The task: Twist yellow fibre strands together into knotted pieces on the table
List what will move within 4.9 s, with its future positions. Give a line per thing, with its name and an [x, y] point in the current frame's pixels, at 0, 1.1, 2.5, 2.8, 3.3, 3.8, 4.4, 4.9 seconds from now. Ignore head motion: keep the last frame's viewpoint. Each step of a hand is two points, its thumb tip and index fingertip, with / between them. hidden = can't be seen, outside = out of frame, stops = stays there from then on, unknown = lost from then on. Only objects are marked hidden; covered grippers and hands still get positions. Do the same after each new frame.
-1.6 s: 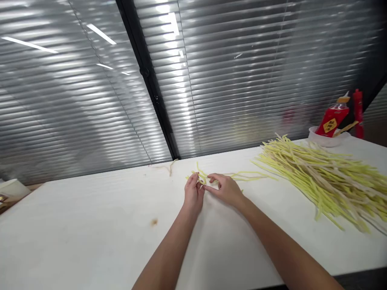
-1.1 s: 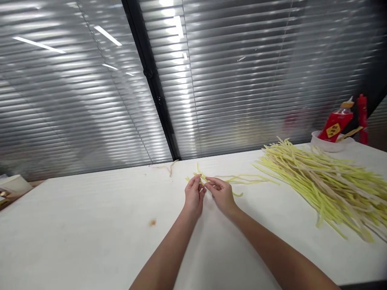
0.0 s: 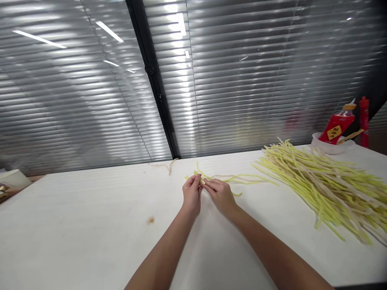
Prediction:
knotted yellow fibre piece: [202, 181] [214, 170] [207, 175] [208, 179] [141, 190] [13, 211] stops
small folded yellow fibre piece: [187, 178] [195, 186] hidden [202, 174] [135, 188] outside outside hidden
left hand: [200, 175]/[201, 178] [193, 172]/[192, 173] [209, 180]/[209, 178] [206, 178]/[206, 178] [144, 189]/[141, 186] [91, 182]/[82, 175] [196, 176]/[194, 167] [195, 176]/[192, 168]
right hand: [206, 186]/[201, 180] [214, 175]/[213, 176] [209, 182]/[204, 182] [208, 184]/[206, 179] [208, 185]/[208, 180] [214, 181]/[210, 179] [232, 178]/[227, 177] [232, 189]/[229, 189]

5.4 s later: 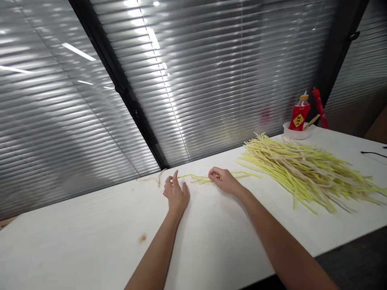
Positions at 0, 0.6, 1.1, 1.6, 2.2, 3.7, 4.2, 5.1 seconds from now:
yellow fibre strand: [203, 177] [198, 167] [193, 168] [197, 177] [205, 171] [204, 170] [196, 172] [203, 172]
left hand: [183, 183]/[177, 172] [183, 182]/[187, 181] [194, 185]/[196, 185] [197, 188]/[200, 188] [202, 191]/[203, 185] [204, 192]/[207, 194] [202, 192]/[204, 199] [203, 197]/[206, 201]
right hand: [211, 176]/[211, 178] [212, 171]/[211, 171] [203, 193]/[201, 187] [199, 201]/[199, 198] [200, 184]/[201, 183] [200, 185]/[201, 183] [199, 191]/[195, 188] [200, 192]/[202, 193]

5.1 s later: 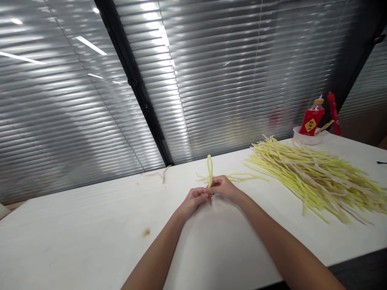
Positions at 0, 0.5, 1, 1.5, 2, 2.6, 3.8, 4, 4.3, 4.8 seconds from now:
yellow fibre strand: [210, 171] [212, 173] [212, 175] [212, 175] [211, 177] [212, 179] [209, 189] [210, 190] [209, 192] [206, 195]
right hand: [206, 190]/[208, 191] [207, 182]/[207, 185] [207, 183]/[207, 188] [207, 180]/[210, 186] [208, 177]/[205, 181] [208, 178]/[214, 188] [207, 186]/[206, 184] [207, 186]/[208, 186] [205, 188]/[209, 189] [206, 187]/[205, 186]

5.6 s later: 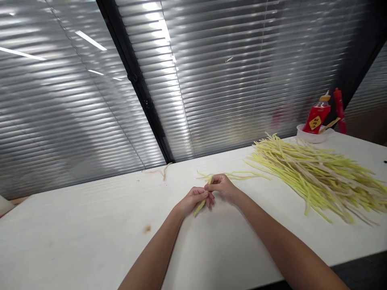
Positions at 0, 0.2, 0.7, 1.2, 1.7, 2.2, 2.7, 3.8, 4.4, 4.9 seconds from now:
yellow fibre strand: [205, 196] [205, 196] [205, 196] [206, 195] [205, 195] [208, 189] [210, 186] [201, 178] [202, 185] [203, 185]
left hand: [209, 193]/[214, 201] [209, 193]/[212, 201] [209, 193]/[211, 201] [209, 194]/[212, 201] [209, 192]/[212, 200] [209, 190]/[213, 196] [209, 188]/[215, 194] [199, 179]/[203, 180] [201, 179]/[205, 179] [202, 180]/[206, 177]
right hand: [206, 187]/[210, 190] [206, 186]/[207, 187] [206, 182]/[213, 186] [208, 178]/[212, 183] [209, 175]/[211, 182] [212, 171]/[212, 176] [216, 167]/[216, 173] [209, 176]/[211, 179] [204, 183]/[207, 186] [204, 183]/[205, 185]

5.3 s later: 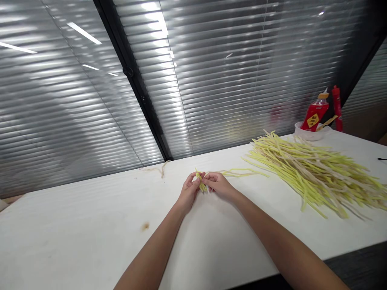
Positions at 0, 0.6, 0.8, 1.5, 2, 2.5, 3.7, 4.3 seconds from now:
left hand: [200, 178]/[201, 175] [194, 176]/[191, 176] [194, 176]/[191, 177] [194, 176]/[190, 177] [194, 176]/[191, 177] [193, 176]/[191, 177] [192, 175]/[193, 176] [190, 175]/[190, 174]
right hand: [202, 180]/[203, 184] [200, 184]/[198, 181] [201, 183]/[196, 180] [201, 181]/[199, 188] [200, 183]/[196, 182] [201, 182]/[196, 180] [202, 185]/[199, 185] [205, 179]/[204, 174]

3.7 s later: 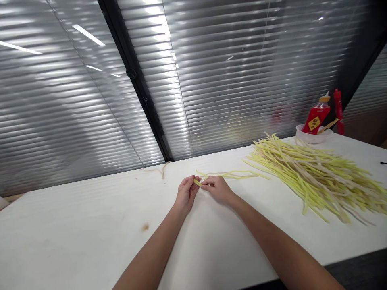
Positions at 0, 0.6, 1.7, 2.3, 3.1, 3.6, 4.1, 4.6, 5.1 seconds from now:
yellow fibre strand: [198, 183] [198, 191] [207, 200] stops
yellow fibre strand: [233, 171] [233, 171] [223, 162] [247, 149] [239, 157] [233, 159] [223, 170] [222, 163] [223, 164]
beige fibre strand: hidden hidden [212, 171] [216, 168] [205, 156] [204, 186] stops
right hand: [203, 187]/[199, 187] [206, 180]/[205, 175] [224, 164]/[223, 164] [243, 154]/[238, 158] [244, 154]/[237, 152] [232, 156]/[227, 155] [214, 168]/[212, 172] [233, 156]/[232, 160] [241, 154]/[242, 156]

